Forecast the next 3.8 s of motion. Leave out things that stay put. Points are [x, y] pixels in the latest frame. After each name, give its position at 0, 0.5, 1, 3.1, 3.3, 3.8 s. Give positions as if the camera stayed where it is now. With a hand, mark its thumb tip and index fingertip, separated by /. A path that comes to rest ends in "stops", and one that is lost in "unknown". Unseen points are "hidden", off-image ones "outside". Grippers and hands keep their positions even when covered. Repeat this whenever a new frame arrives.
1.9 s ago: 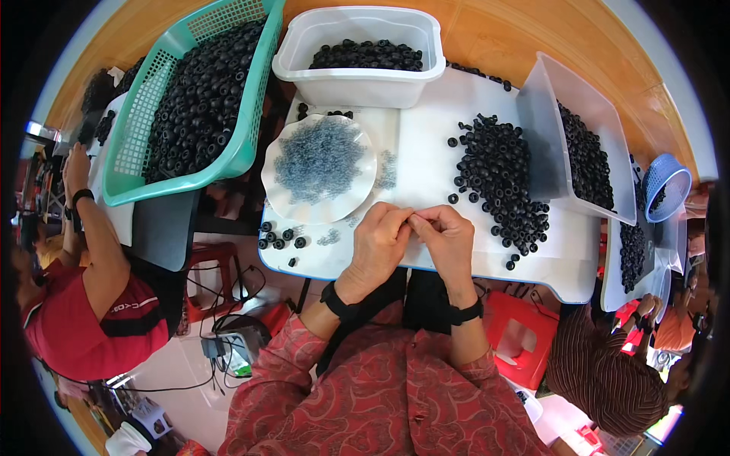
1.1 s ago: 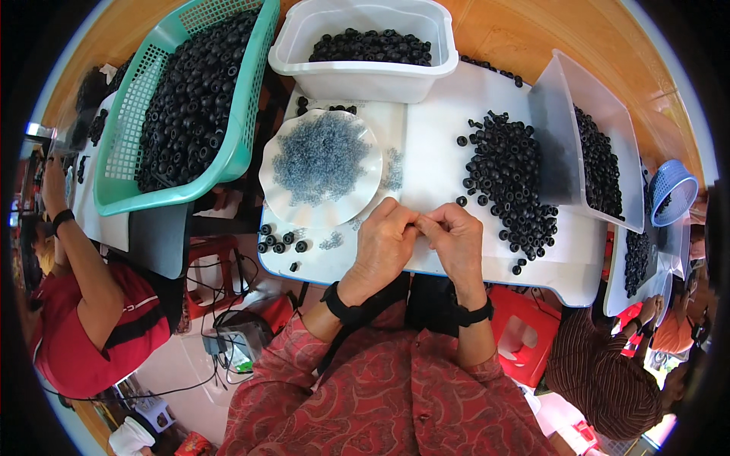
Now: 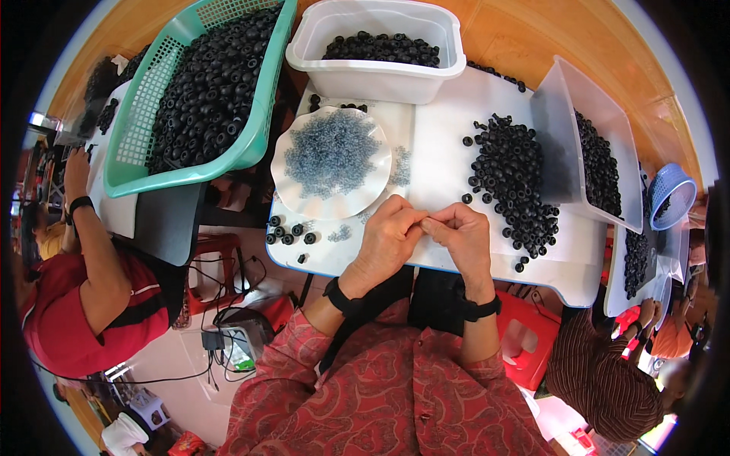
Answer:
right hand: [425, 223]/[430, 221] [424, 221]/[430, 222] [431, 216]/[433, 219] [439, 226]/[437, 223] stops

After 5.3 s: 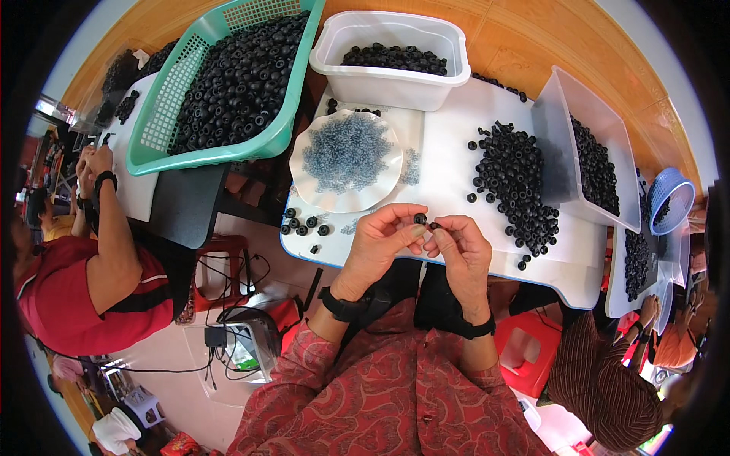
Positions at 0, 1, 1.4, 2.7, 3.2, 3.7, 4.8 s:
round black plastic wheel: [420, 219] [421, 223] [422, 223] [421, 227] [420, 230] [416, 226] [401, 223]
left hand: [419, 230]/[425, 210] [421, 234]/[426, 213] [423, 234]/[427, 214] [420, 237]/[426, 220] [420, 238]/[426, 224] [418, 235]/[423, 218] [405, 232]/[406, 215]

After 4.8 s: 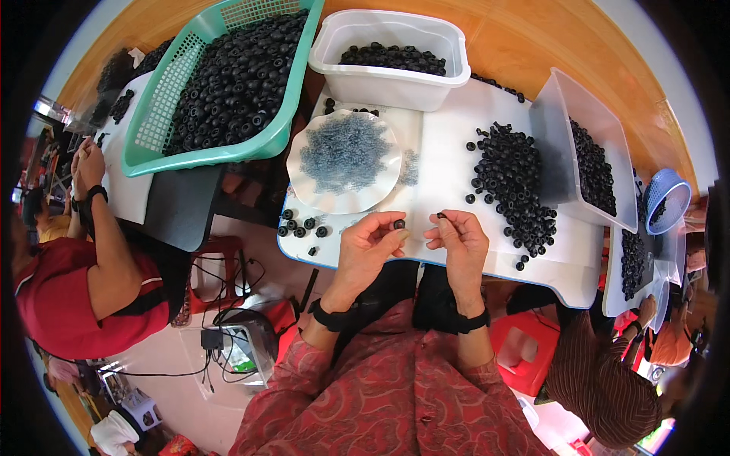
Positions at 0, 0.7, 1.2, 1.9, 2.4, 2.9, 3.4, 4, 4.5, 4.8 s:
small black plastic plug: [440, 215] [476, 218] [491, 216] [474, 218] [461, 225] [440, 207] [438, 204] hidden hidden hidden
right hand: [443, 220]/[442, 215] [480, 222]/[477, 216] [489, 220]/[490, 214] [476, 225]/[479, 220] [464, 231]/[467, 224] [446, 214]/[446, 205] [444, 210]/[444, 197] [401, 202]/[400, 195] [414, 210]/[413, 206] [416, 229]/[415, 225]

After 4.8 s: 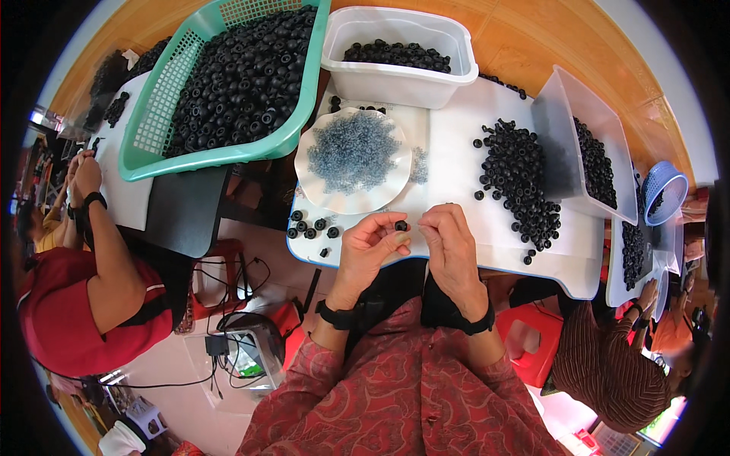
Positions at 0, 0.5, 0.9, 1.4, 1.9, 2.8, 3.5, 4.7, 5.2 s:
round black plastic wheel: [401, 226] [406, 234] [416, 243] [416, 242] [414, 238] [429, 238] [428, 240] [428, 250] [429, 254]
small black plastic plug: hidden [450, 206] [450, 206] [450, 206] [448, 206] [444, 241] [438, 244] hidden [438, 255]
left hand: [402, 236]/[404, 217] [407, 245]/[409, 225] [414, 253]/[419, 234] [412, 248]/[420, 231] [407, 244]/[417, 225] [425, 246]/[432, 226] [426, 249]/[431, 228] [427, 258]/[433, 243] [429, 259]/[432, 249]
right hand: [429, 226]/[427, 223] [422, 237]/[424, 236] [425, 243]/[430, 243] [430, 240]/[433, 237] [455, 212]/[455, 204] [444, 246]/[451, 236] [444, 249]/[446, 242] [440, 254]/[441, 250] [439, 255]/[449, 238]

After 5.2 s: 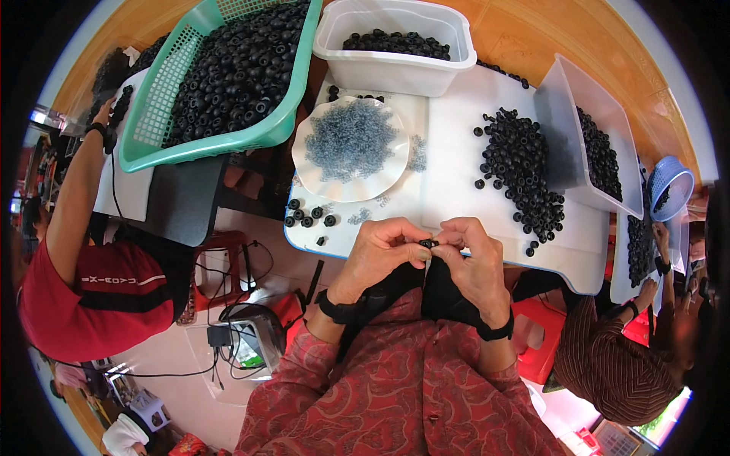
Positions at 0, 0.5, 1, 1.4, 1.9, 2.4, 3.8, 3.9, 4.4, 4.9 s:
round black plastic wheel: [427, 244] [429, 212] [432, 200] [435, 204] hidden hidden hidden hidden hidden hidden
small black plastic plug: [435, 244] [435, 213] [438, 201] hidden hidden hidden hidden hidden hidden hidden
left hand: [426, 248]/[429, 239] [431, 219]/[434, 212] [435, 209]/[435, 202] [435, 208]/[437, 202] [433, 205]/[434, 201] [442, 214]/[438, 205] [439, 209]/[440, 202] [440, 212]/[440, 205] [441, 211]/[439, 199] [437, 213]/[441, 197]
right hand: [437, 245]/[446, 227] [440, 217]/[442, 213] [441, 207]/[444, 205] [450, 210]/[446, 207] [452, 204]/[451, 190] [431, 207]/[431, 177] [444, 205]/[447, 204] stops

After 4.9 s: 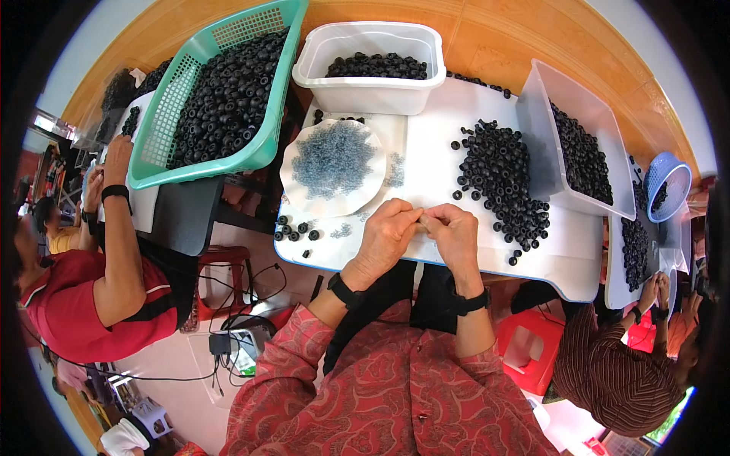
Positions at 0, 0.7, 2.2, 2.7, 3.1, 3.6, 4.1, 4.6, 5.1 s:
round black plastic wheel: hidden hidden [417, 217] [410, 215] [403, 212] [397, 214] [392, 225] [388, 236] [389, 237]
left hand: [418, 226]/[421, 210] [424, 234]/[421, 217] [416, 221]/[421, 210] [410, 220]/[417, 207] [402, 218]/[411, 204] [394, 219]/[401, 204] unknown
right hand: [424, 215]/[425, 216] [386, 223]/[386, 199] outside unknown

